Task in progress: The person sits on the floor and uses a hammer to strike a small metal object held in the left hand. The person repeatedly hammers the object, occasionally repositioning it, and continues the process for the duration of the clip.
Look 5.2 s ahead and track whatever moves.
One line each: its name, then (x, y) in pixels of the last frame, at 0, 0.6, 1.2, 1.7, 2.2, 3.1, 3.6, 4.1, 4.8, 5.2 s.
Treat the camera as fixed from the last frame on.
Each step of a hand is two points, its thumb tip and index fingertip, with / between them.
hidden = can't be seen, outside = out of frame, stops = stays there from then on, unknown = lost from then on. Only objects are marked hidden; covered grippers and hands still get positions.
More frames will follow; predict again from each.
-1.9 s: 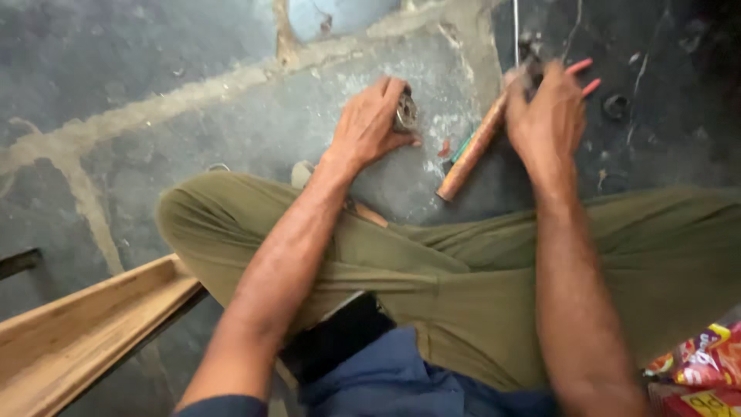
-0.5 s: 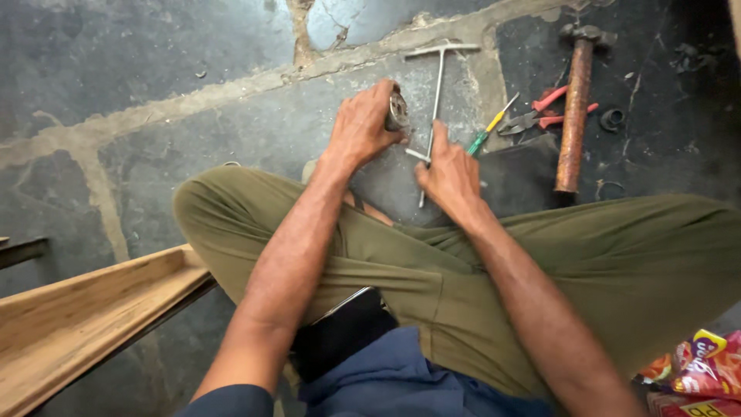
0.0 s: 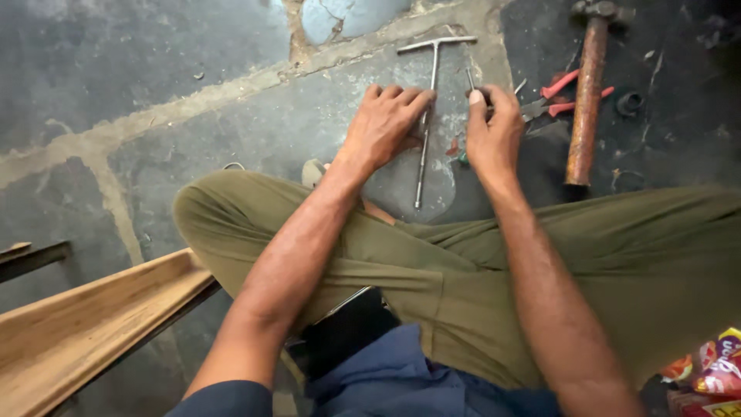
ball-peen hammer with wooden handle: (588, 88) (588, 88) (588, 88) (588, 88) (588, 88) (588, 88) (588, 88) (588, 88) (596, 91) (567, 75)
cylindrical metal part: (403, 102) (411, 101) (401, 96) (387, 83) (402, 101) (396, 116) hidden hidden hidden hidden
thin metal punch: (475, 93) (492, 102) (452, 162) (442, 127) (446, 135) (447, 96) (436, 99) (431, 106) (436, 111) (435, 111)
steel T-handle socket wrench: (428, 111) (428, 111) (428, 111) (436, 93) (420, 115) stops
left hand: (415, 144)/(430, 94) (417, 130)/(420, 71) (415, 123)/(408, 64) (409, 112)/(387, 54) (410, 133)/(410, 72) (417, 137)/(407, 97) (417, 117)/(423, 93) (423, 118)/(426, 103) (433, 122)/(432, 111) (432, 120)/(429, 112)
right hand: (473, 87)/(477, 84) (499, 98)/(496, 93) (418, 151)/(435, 148) (436, 110)/(428, 124) (435, 118)/(443, 131) (448, 79)/(449, 89) (435, 83)/(436, 104) (431, 91)/(442, 100) (540, 95)/(616, 55) (546, 68)/(563, 58)

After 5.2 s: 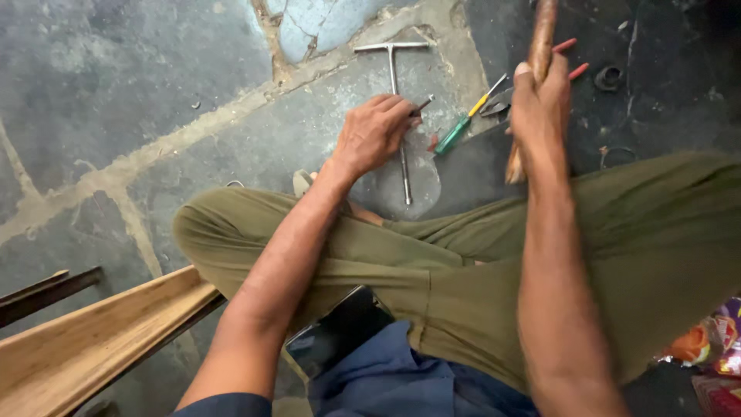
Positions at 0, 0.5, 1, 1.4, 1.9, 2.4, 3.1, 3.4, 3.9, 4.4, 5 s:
ball-peen hammer with wooden handle: (540, 58) (467, 139) (466, 139) (446, 155) (508, 132) (498, 132) (487, 135) (476, 140) (458, 148) (504, 134) (458, 156)
right hand: (521, 54)/(539, 42) (461, 163)/(472, 137) (461, 175)/(489, 122) (447, 184)/(469, 137) (490, 166)/(520, 119) (484, 167)/(507, 121) (477, 169)/(498, 123) (469, 176)/(493, 127) (464, 181)/(484, 129) (498, 174)/(509, 141) (451, 188)/(481, 136)

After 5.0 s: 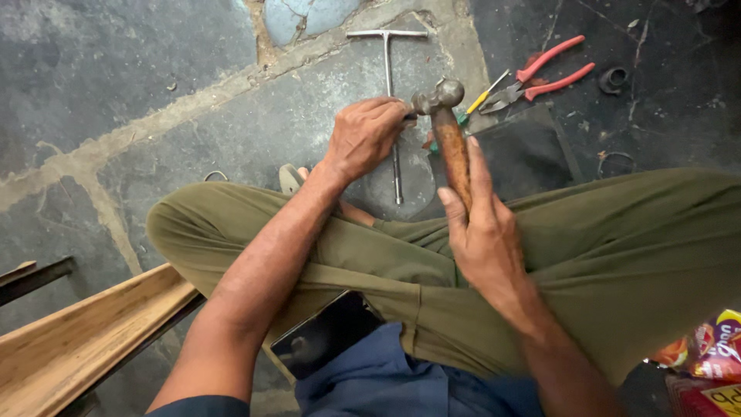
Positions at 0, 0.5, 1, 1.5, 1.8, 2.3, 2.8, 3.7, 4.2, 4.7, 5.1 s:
ball-peen hammer with wooden handle: (456, 162) (535, 161) (507, 148) (479, 153) (475, 153) (475, 152) (534, 157) (486, 148) (638, 158) (503, 153) (470, 153)
thin metal punch: (408, 116) (414, 113) (405, 105) (409, 108) (408, 101) (412, 108) (414, 107) (403, 103) (406, 106) (409, 109) (400, 106)
right hand: (446, 191)/(480, 139) (492, 199)/(551, 138) (482, 183)/(527, 135) (464, 185)/(502, 134) (461, 186)/(499, 136) (460, 184)/(500, 134) (491, 199)/(546, 143) (470, 180)/(508, 134) (566, 223)/(648, 173) (482, 206)/(528, 145) (459, 179)/(487, 132)

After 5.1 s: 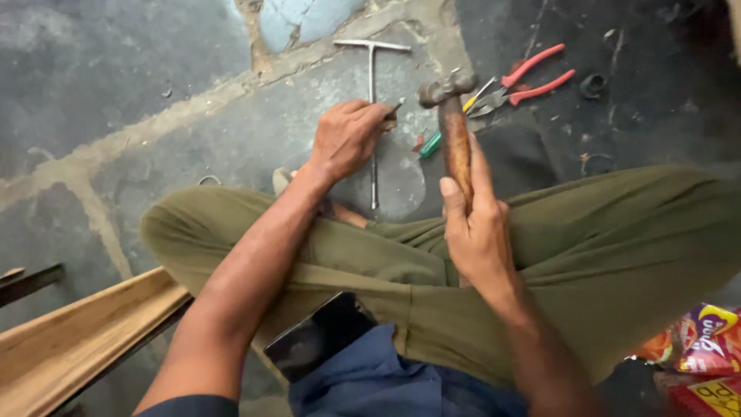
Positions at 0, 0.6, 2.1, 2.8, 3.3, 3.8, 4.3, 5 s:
ball-peen hammer with wooden handle: (459, 155) (487, 154) (491, 138) (512, 119) (479, 135) (606, 130) (487, 116) (464, 129)
thin metal punch: (391, 111) (387, 118) (390, 113) (383, 113) (384, 112) (388, 117) (390, 120) (364, 106)
left hand: (388, 125)/(388, 114) (387, 132)/(384, 122) (391, 129)/(387, 120) (388, 129)/(384, 119) (388, 128)/(381, 122) (390, 130)/(384, 126) (391, 135)/(390, 124) (372, 114)/(367, 114)
right hand: (449, 181)/(475, 135) (466, 198)/(510, 141) (479, 186)/(520, 124) (490, 164)/(532, 102) (468, 170)/(501, 119) (515, 175)/(576, 103) (473, 149)/(507, 93) (455, 153)/(483, 103)

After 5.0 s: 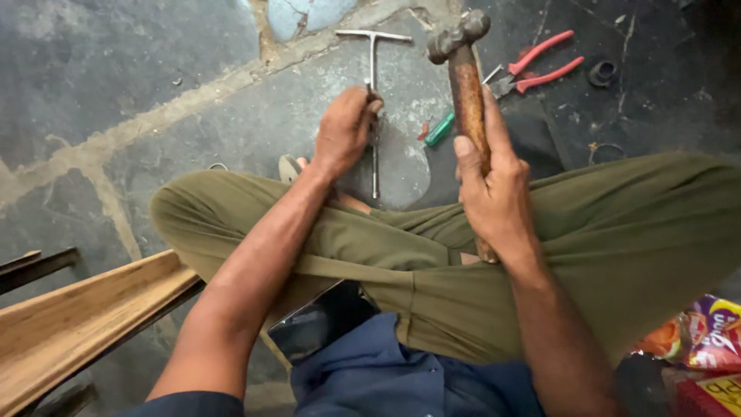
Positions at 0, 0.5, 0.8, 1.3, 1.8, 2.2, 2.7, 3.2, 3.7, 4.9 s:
ball-peen hammer with wooden handle: (469, 116) (467, 116) (448, 130) (561, 127) (465, 123) (477, 122) (470, 113) (410, 160) (478, 118) (465, 122)
thin metal punch: (370, 96) (381, 106) (387, 104) (391, 104) (384, 100) (387, 103) (383, 99) (388, 93) (367, 83) (378, 109)
left hand: (378, 104)/(373, 104) (383, 114)/(383, 102) (388, 114)/(386, 105) (394, 116)/(390, 104) (387, 111)/(384, 102) (391, 116)/(386, 104) (386, 113)/(382, 106) (377, 122)/(382, 107) (372, 99)/(374, 90) (381, 124)/(378, 117)
right hand: (460, 140)/(489, 90) (457, 139)/(486, 92) (441, 168)/(470, 112) (445, 165)/(483, 101) (452, 155)/(489, 96) (432, 165)/(468, 96) (458, 152)/(500, 93) (408, 182)/(419, 124) (466, 141)/(493, 92) (453, 144)/(482, 95)

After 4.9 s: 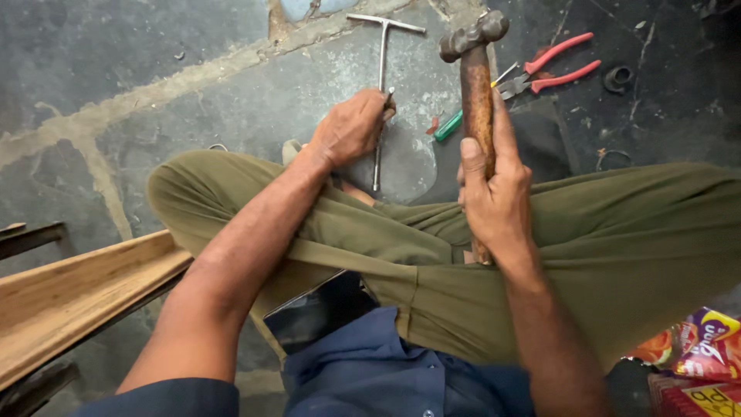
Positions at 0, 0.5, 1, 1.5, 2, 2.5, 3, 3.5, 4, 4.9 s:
ball-peen hammer with wooden handle: (477, 118) (441, 149) (433, 149) (436, 144) (471, 131) (437, 148) (441, 146) (509, 153) (461, 135) (444, 142)
thin metal punch: (387, 100) (399, 112) (396, 107) (396, 104) (393, 98) (392, 101) (397, 106) (399, 106) (380, 89) (392, 100)
left hand: (389, 115)/(386, 108) (387, 127)/(395, 114) (394, 125)/(395, 114) (392, 118)/(390, 110) (394, 111)/(391, 101) (395, 113)/(391, 101) (398, 115)/(393, 104) (399, 117)/(394, 107) (385, 99)/(382, 93) (393, 111)/(390, 100)
right hand: (464, 141)/(496, 92) (435, 178)/(460, 120) (455, 176)/(475, 117) (430, 175)/(455, 123) (461, 161)/(493, 111) (433, 175)/(460, 123) (434, 176)/(462, 124) (470, 184)/(521, 121) (451, 165)/(483, 115) (439, 167)/(468, 116)

